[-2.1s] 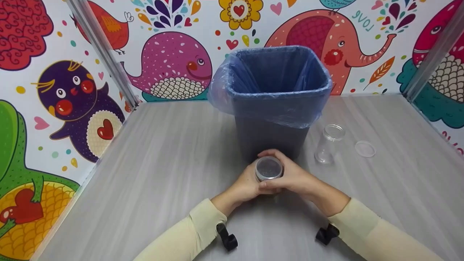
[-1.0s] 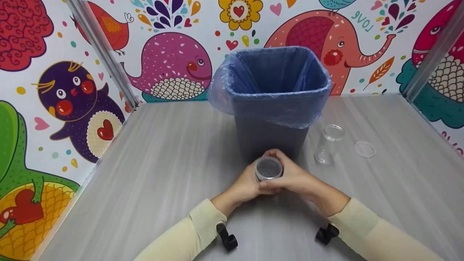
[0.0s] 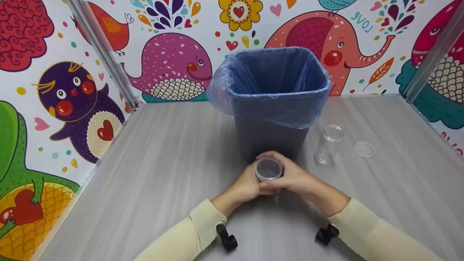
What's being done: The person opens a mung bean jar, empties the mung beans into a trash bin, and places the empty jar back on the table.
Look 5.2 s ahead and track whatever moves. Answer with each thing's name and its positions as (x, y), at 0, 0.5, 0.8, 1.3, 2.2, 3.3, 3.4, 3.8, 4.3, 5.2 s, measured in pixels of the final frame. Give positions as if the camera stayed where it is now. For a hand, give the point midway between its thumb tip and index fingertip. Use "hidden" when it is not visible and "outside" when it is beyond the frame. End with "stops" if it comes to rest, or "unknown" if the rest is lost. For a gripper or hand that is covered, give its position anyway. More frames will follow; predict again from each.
clear round jar lid: (268, 168) (269, 168) (269, 168) (269, 167) (275, 159) (289, 151) (290, 152) (295, 152) (302, 158) (302, 175)
right hand: (258, 175) (265, 175) (265, 175) (265, 173) (271, 165) (283, 157) (284, 158) (289, 159) (296, 166) (299, 187)

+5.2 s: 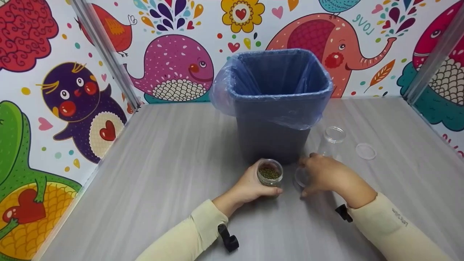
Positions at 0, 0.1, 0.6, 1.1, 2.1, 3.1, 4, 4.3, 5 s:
clear jar of mung beans: (270, 176) (270, 176) (269, 176) (270, 176) (270, 176) (270, 176) (270, 176) (269, 176) (266, 166)
left hand: (280, 182) (280, 182) (280, 182) (280, 183) (280, 182) (279, 182) (279, 182) (279, 182) (277, 173)
right hand: (300, 188) (300, 187) (303, 189) (304, 189) (305, 190) (313, 136) (286, 104) (292, 111) (292, 110)

